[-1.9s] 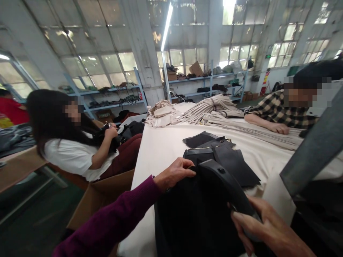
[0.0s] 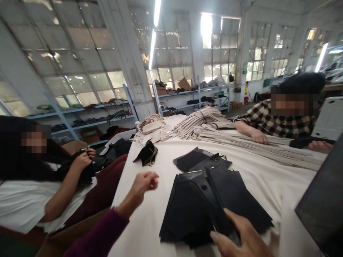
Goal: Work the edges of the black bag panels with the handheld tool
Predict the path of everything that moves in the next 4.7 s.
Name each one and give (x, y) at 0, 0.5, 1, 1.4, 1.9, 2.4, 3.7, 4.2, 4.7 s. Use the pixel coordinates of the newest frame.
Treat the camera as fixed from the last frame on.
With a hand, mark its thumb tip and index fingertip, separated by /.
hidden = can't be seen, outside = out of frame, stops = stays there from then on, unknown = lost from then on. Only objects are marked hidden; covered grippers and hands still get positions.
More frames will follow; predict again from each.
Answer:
black handheld tool: hidden (158, 235) (148, 232) (155, 224) (153, 222) (156, 226) hidden (146, 230) (148, 225)
black bag panel: (185, 208) (185, 208) (186, 208) (186, 210) (182, 208) (181, 212) hidden (183, 209) (166, 215)
left hand: (158, 173)/(158, 179) (152, 212)/(160, 201) (146, 217)/(155, 219) (153, 222)/(163, 227) (152, 219)/(162, 222) (154, 224)/(164, 228) unknown

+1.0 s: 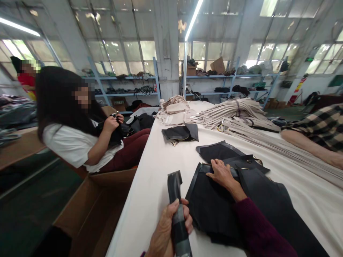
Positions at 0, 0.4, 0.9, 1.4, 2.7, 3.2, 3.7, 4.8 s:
black handheld tool: (177, 213) (184, 207) (181, 204) (184, 208) hidden (177, 211) (180, 207) (183, 206)
black bag panel: (213, 201) (217, 205) (220, 206) (215, 208) hidden (213, 203) (200, 205) (196, 206)
left hand: (177, 198)/(185, 203) (182, 205)/(193, 214) (181, 201)/(190, 208) (182, 206)/(192, 214) unknown
right hand: (208, 171)/(211, 164) (206, 171)/(207, 170) (204, 181)/(204, 183) (201, 179)/(203, 183) unknown

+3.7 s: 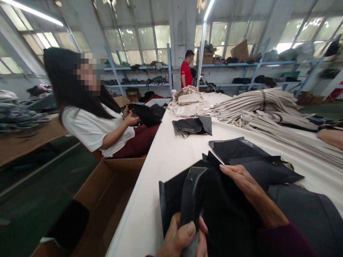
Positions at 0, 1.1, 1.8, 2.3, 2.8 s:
black handheld tool: (191, 211) (194, 209) hidden hidden (173, 206)
black bag panel: (217, 213) (211, 213) (209, 196) (228, 187) (264, 158)
right hand: (219, 166)/(222, 181) (214, 173)/(216, 189) (218, 177)/(230, 192) (272, 147)/(275, 167) (223, 174)/(216, 166)

